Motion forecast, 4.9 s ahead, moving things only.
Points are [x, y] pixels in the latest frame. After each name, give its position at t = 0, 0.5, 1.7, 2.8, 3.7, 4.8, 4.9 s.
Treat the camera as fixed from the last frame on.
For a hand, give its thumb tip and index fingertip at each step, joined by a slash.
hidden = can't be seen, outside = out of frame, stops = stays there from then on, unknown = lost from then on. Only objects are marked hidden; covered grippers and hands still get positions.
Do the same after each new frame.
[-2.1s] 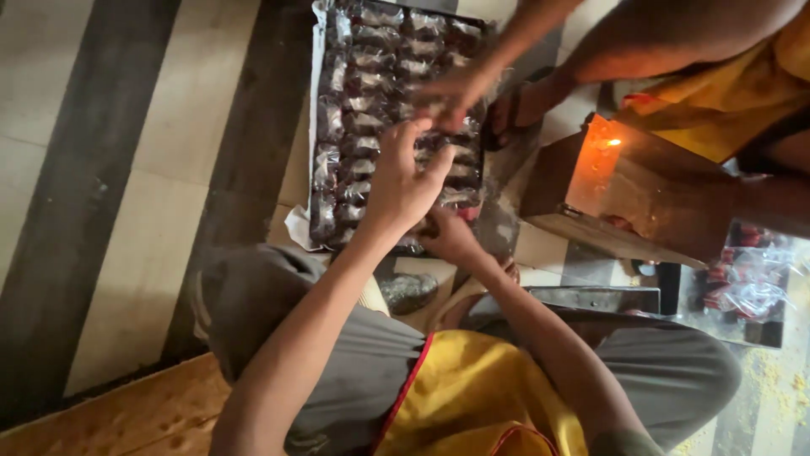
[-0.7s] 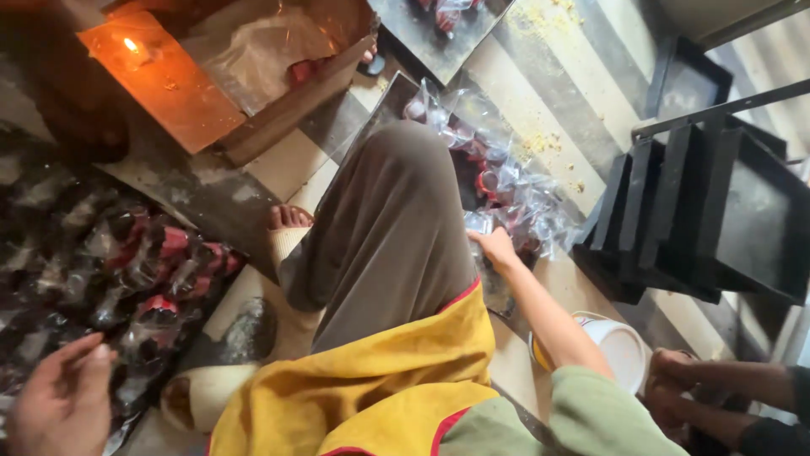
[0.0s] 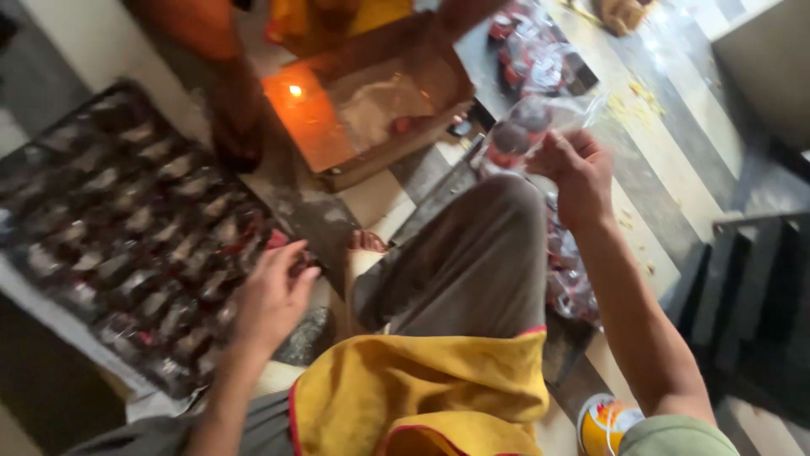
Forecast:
clear bag of cupcakes in red cups: [521, 133] [279, 255] [290, 261] [285, 278] [270, 262] [281, 284] [278, 282]
left hand: [312, 269]/[299, 243] [274, 275]/[261, 247] [255, 282]/[253, 242] [224, 273]/[226, 283] [316, 299]/[261, 257] [223, 288]/[244, 286] [237, 287]/[238, 264]
right hand: [558, 134]/[556, 150] [323, 241]/[318, 231] [309, 276]/[299, 260] [337, 237]/[349, 230] [308, 274]/[294, 259] [343, 251]/[324, 249] [324, 257]/[306, 241]

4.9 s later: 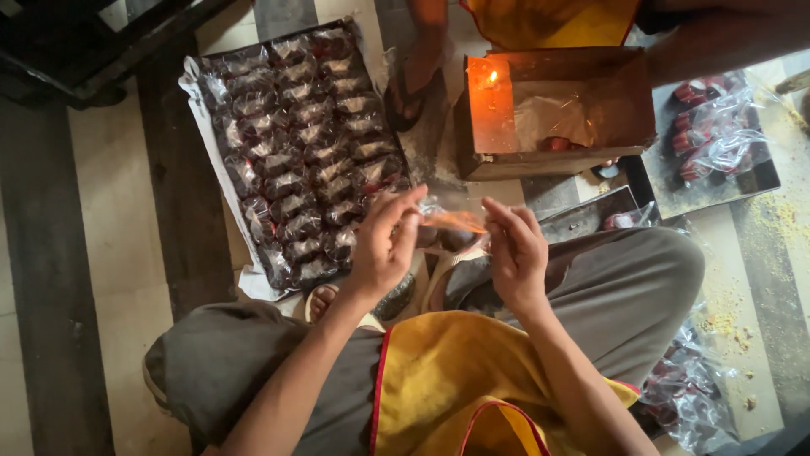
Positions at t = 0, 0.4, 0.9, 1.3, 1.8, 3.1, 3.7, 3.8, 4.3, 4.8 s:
clear bag of cupcakes in red cups: [447, 227] [443, 226] [430, 238] [428, 241] [435, 236] [478, 121] [416, 206] [405, 213] [405, 212] [396, 236]
left hand: [413, 215]/[425, 196] [420, 218]/[407, 218] [415, 205]/[414, 213] [425, 202]/[415, 208] [444, 213]/[444, 216] [429, 214]/[428, 209] [398, 182]/[427, 201] [388, 180]/[408, 201] [404, 204]/[397, 206] [397, 221]/[398, 218]
right hand: [493, 224]/[487, 203] [476, 231]/[485, 228] [453, 219]/[440, 235] [438, 233]/[436, 237] [450, 209]/[445, 205] [492, 102]/[496, 114] [440, 168]/[435, 174] [420, 211]/[422, 202] [423, 206]/[431, 222] [409, 220]/[402, 217]

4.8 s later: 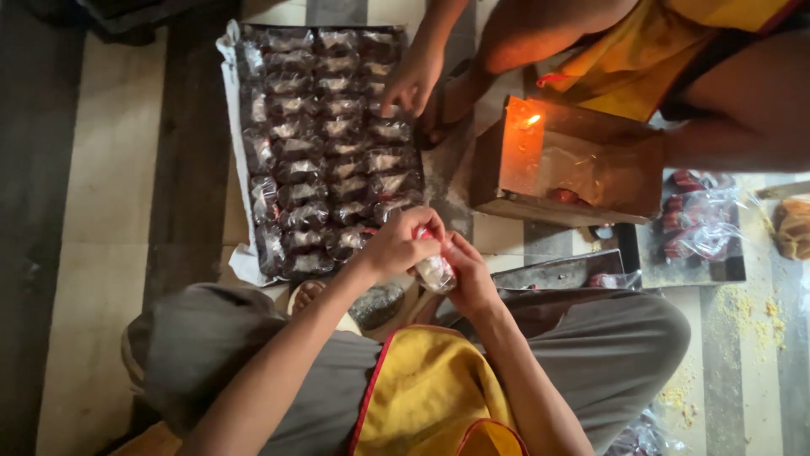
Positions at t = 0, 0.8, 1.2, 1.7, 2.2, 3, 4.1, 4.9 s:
clear bag of cupcakes in red cups: [432, 260] [351, 221] [343, 221] stops
clear bag of cupcakes in red cups: hidden hidden hidden [635, 419] [610, 406] [515, 287] [459, 258] [435, 275]
left hand: [440, 246]/[438, 242] [334, 145]/[319, 128] [354, 147]/[335, 132] [375, 236]/[370, 202] [412, 260]/[409, 233] [487, 298]/[486, 244] [432, 253]/[432, 239] [420, 231]/[421, 249]
right hand: [442, 245]/[434, 240] [345, 222]/[345, 187] [387, 226]/[379, 200] [685, 406]/[686, 402] [616, 414]/[614, 418] [559, 286]/[559, 281] [487, 269]/[495, 249] [445, 272]/[442, 274]

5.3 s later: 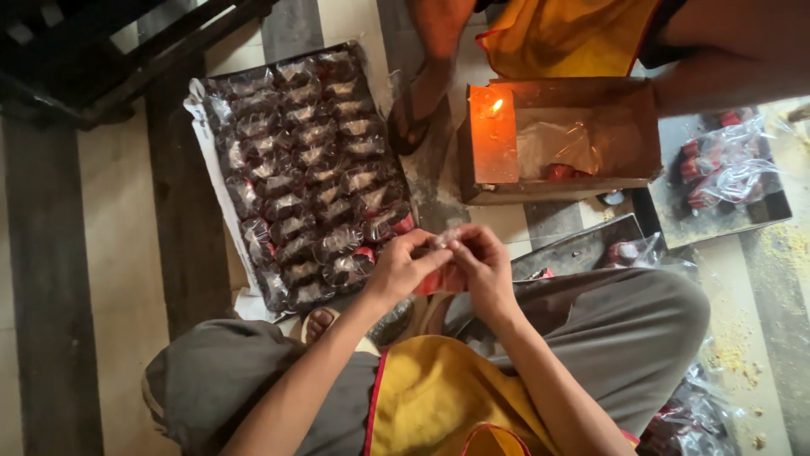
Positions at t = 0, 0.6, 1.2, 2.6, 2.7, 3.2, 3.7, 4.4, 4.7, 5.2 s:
clear bag of cupcakes in red cups: [442, 265] [475, 170] [487, 153] [396, 253] [396, 253] [331, 192] [326, 219] stops
clear bag of cupcakes in red cups: hidden hidden hidden hidden hidden hidden hidden [652, 404] [651, 396] [773, 280]
left hand: [443, 248]/[446, 250] [430, 210]/[428, 196] [425, 228]/[426, 225] [413, 248]/[398, 248] [414, 252]/[396, 242] [277, 162]/[233, 151] [244, 157]/[236, 142] [304, 226]/[308, 217] [316, 234]/[313, 230] [456, 276]/[460, 247]
right hand: [455, 241]/[454, 236] [495, 150]/[484, 153] [501, 130]/[496, 140] [415, 246]/[422, 239] [415, 247]/[419, 244] [334, 208]/[336, 175] [372, 219]/[349, 195] [642, 396]/[678, 408] [664, 394]/[664, 398] [796, 313]/[782, 306]

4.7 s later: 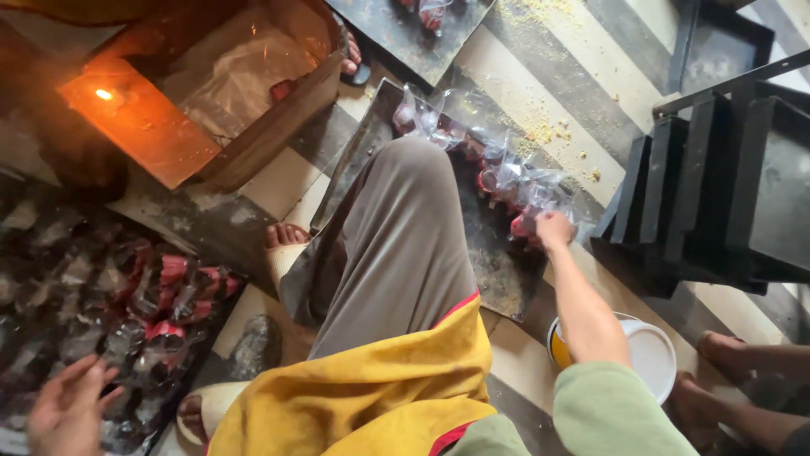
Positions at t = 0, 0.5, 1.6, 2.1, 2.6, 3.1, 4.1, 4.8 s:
clear bag of cupcakes in red cups: [532, 223] [463, 116] [126, 390] [150, 365] [159, 386] [176, 369] [191, 170] [164, 208]
left hand: [98, 370]/[96, 364] [218, 327]/[195, 298] [57, 404]/[64, 410] [148, 361]/[127, 360] [113, 368]/[126, 368] [168, 337]/[185, 330] [160, 304]/[166, 285] [155, 309]/[168, 293]
right hand: [538, 214]/[541, 217] [501, 131]/[494, 128] [197, 314]/[208, 305] [210, 323]/[202, 314] [182, 331]/[183, 342] [177, 321]/[171, 316] [184, 130]/[193, 141] [167, 167]/[168, 178]

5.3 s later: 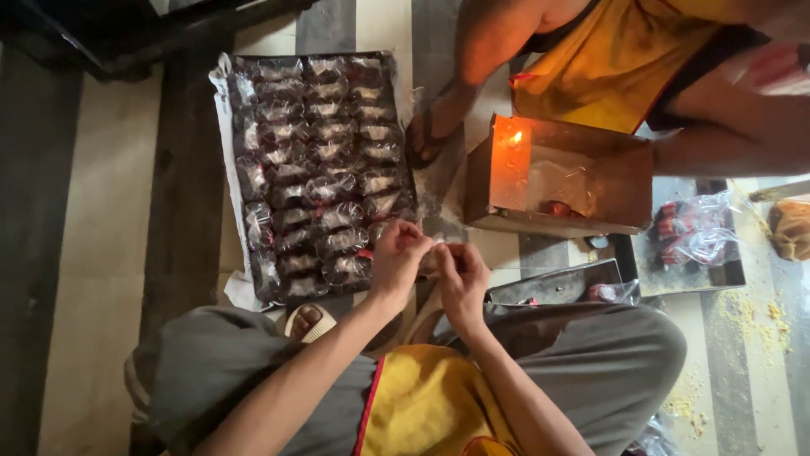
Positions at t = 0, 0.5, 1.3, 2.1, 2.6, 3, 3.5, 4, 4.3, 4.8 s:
clear bag of cupcakes in red cups: [430, 256] [416, 263] [308, 260] [303, 269] stops
clear bag of cupcakes in red cups: hidden hidden hidden [653, 385] [627, 391] [702, 393] [550, 305] [471, 293] [476, 285] [477, 264]
left hand: [428, 241]/[420, 237] [421, 249]/[411, 241] [267, 151]/[244, 132] [383, 409]/[405, 392] unknown
right hand: [442, 249]/[441, 253] [430, 251]/[433, 254] [306, 265]/[289, 241] [673, 394]/[678, 390] [622, 386]/[619, 388] [746, 406]/[736, 405] [617, 310]/[613, 305] [502, 290]/[500, 275] [504, 297]/[531, 262] [497, 274]/[488, 263]

